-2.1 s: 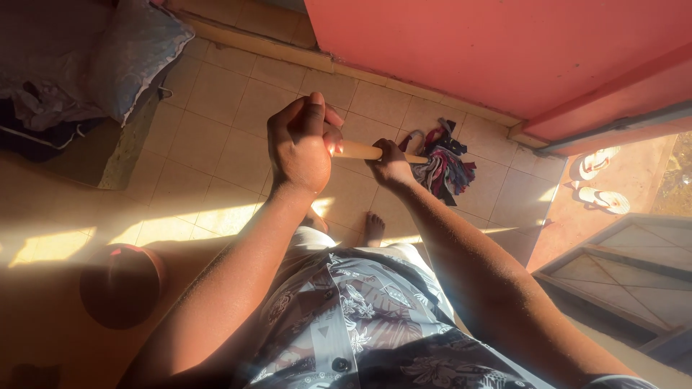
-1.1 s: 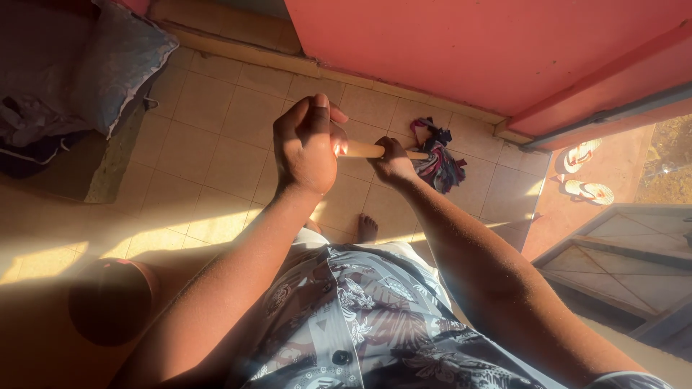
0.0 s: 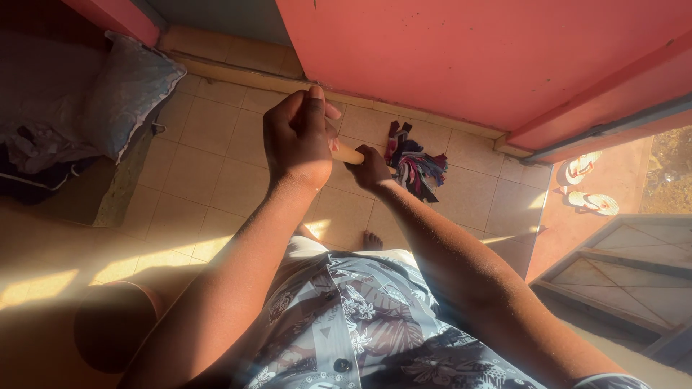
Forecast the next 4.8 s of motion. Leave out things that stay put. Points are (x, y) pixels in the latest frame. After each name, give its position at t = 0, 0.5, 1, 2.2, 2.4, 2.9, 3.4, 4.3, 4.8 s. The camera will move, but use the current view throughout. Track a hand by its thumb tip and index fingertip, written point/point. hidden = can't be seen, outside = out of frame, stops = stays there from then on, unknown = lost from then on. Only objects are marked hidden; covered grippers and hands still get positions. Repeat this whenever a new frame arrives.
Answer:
wooden-handled rag mop: (398, 170) (419, 222) (409, 228) (423, 271) (410, 274) (358, 287) (353, 284) (362, 336) (381, 371)
left hand: (316, 88)/(332, 120) (315, 112)/(327, 138) (328, 180)/(332, 192) (371, 332)/(364, 317) (359, 328)/(352, 308) (304, 301)/(318, 297) (287, 313)/(304, 299) (319, 324)/(336, 316) (330, 347)/(346, 342)
right hand: (345, 160)/(354, 160) (360, 190)/(371, 186) (351, 200)/(366, 200) (357, 272)/(395, 258) (344, 284)/(374, 272) (243, 300)/(313, 298) (259, 312)/(294, 299) (261, 373)/(296, 357) outside

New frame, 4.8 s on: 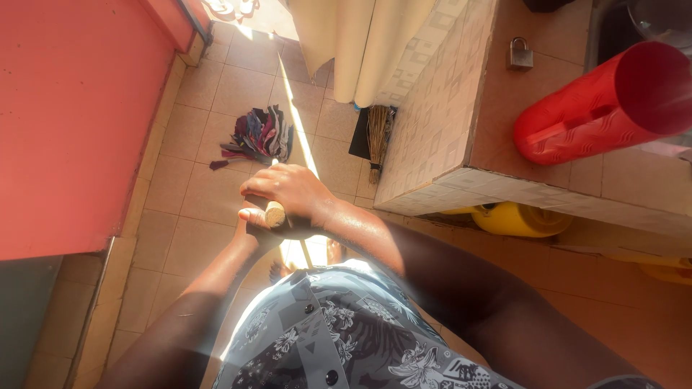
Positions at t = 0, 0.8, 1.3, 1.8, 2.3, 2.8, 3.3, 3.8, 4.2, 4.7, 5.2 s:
wooden-handled rag mop: (274, 160) (288, 161) (252, 159) (225, 182) (226, 195) (241, 192) (242, 200) (252, 207) (242, 194) (239, 194) (249, 189)
left hand: (303, 210)/(298, 196) (319, 224)/(312, 202) (280, 215)/(272, 195) (245, 245)/(244, 219) (256, 250)/(252, 225) (257, 244)/(253, 225) (260, 267)/(258, 245) (268, 255)/(266, 242) (264, 253)/(262, 243) (259, 254)/(258, 239) (262, 257)/(263, 245)
right hand: (242, 218)/(247, 195) (276, 231)/(274, 212) (219, 223)/(219, 199) (185, 251)/(186, 231) (193, 251)/(196, 229) (194, 248)/(195, 227) (208, 271)/(213, 253) (211, 270)/(215, 254) (213, 255)/(214, 239) (201, 245)/(206, 226) (213, 262)/(214, 243)

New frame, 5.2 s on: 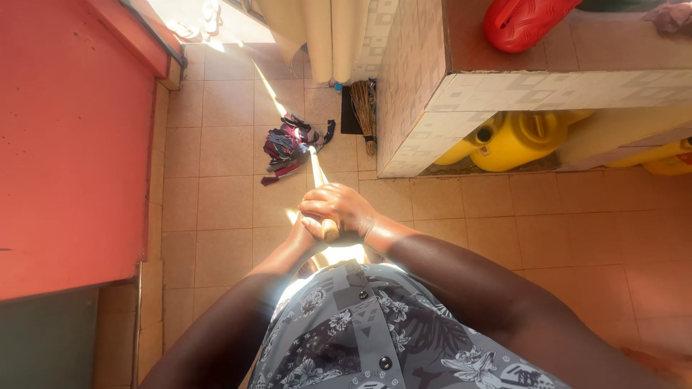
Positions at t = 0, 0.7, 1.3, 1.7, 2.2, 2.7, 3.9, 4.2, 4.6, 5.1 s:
wooden-handled rag mop: (315, 159) (324, 160) (347, 170) (343, 168) (333, 162) (348, 175) (361, 150) (357, 142) (352, 143) (348, 161)
left hand: (339, 225)/(336, 214) (358, 223)/(358, 202) (396, 231)/(397, 211) (382, 219)/(384, 215) (372, 217)/(371, 203) (390, 218)/(388, 202) (393, 158)/(390, 152) (390, 136)/(387, 140) (384, 129)/(382, 130) (392, 140)/(379, 148)
right hand: (307, 226)/(303, 209) (324, 226)/(319, 205) (365, 224)/(361, 204) (364, 213)/(361, 197) (355, 219)/(349, 201) (368, 215)/(362, 197) (396, 136)/(396, 140) (400, 104)/(401, 110) (391, 100)/(410, 119) (406, 59)/(410, 93)

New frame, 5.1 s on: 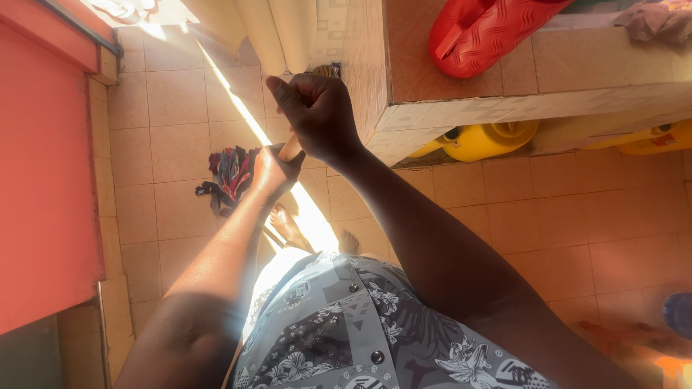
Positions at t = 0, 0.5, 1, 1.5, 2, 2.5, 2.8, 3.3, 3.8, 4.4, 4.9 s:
wooden-handled rag mop: (242, 186) (241, 172) (238, 192) (254, 193) (270, 187) (276, 159) (278, 173) (307, 231) (278, 240) (182, 146) (209, 201)
left hand: (305, 151)/(295, 159) (296, 144)/(292, 145) (306, 156)/(298, 161) (318, 160)/(316, 165) (249, 152)/(278, 166) (290, 175)/(293, 180) (320, 171)/(313, 175) (322, 183)/(317, 187) (306, 187)/(295, 197) (251, 155)/(242, 158) (276, 180)/(267, 161)
right hand: (271, 84)/(288, 117) (268, 93)/(282, 123) (294, 87)/(303, 121) (280, 129)/(296, 152) (260, 152)/(293, 172) (240, 160)/(271, 175) (244, 174)/(273, 189) (231, 146)/(259, 166) (250, 124)/(262, 145) (209, 177)/(225, 187) (217, 174)/(237, 187)

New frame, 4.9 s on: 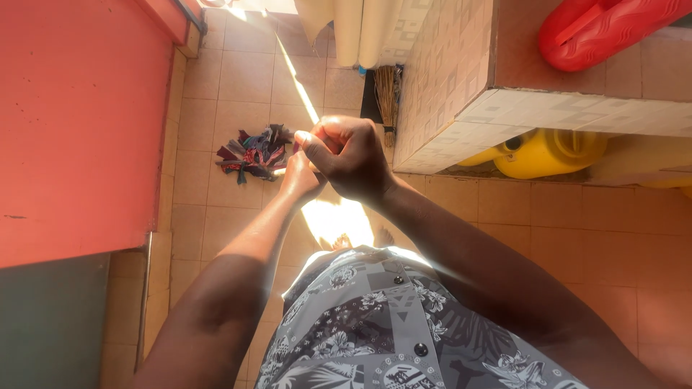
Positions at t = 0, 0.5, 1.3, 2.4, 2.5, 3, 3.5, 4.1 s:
wooden-handled rag mop: (276, 170) (284, 154) (287, 154) (281, 172) (282, 172) (311, 193) (269, 169) (218, 140)
left hand: (334, 161)/(326, 143) (333, 127)/(342, 124) (343, 146)/(330, 134) (328, 154)/(325, 152) (329, 156)/(329, 156) (345, 156)/(346, 161) (324, 140)/(317, 145) (285, 121)/(283, 118)
right hand: (302, 138)/(315, 156) (292, 116)/(306, 131) (307, 128)/(314, 151) (311, 132)/(310, 138) (314, 132)/(312, 138) (339, 147)/(339, 151) (286, 99)/(292, 109) (247, 63)/(250, 79)

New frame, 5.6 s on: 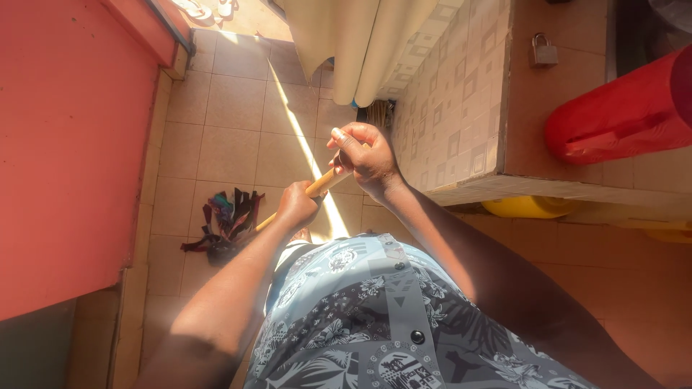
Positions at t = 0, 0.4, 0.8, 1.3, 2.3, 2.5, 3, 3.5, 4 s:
wooden-handled rag mop: (265, 223) (298, 177) (280, 204) (281, 153) (237, 142) (234, 154) (265, 125) (253, 159) (257, 129)
left hand: (326, 191)/(318, 193) (342, 159)/(340, 156) (320, 177)/(317, 179) (326, 141)/(326, 138) (287, 135)/(290, 130) (290, 134)/(294, 130) (315, 126)/(317, 120) (303, 150)/(306, 146) (305, 148)/(297, 147)
right hand: (335, 133)/(334, 148) (351, 122)/(351, 132) (339, 132)/(336, 147) (333, 104)/(332, 115) (276, 94)/(278, 106) (292, 72)/(291, 94) (304, 88)/(302, 103) (327, 90)/(323, 107) (289, 148)/(289, 149)

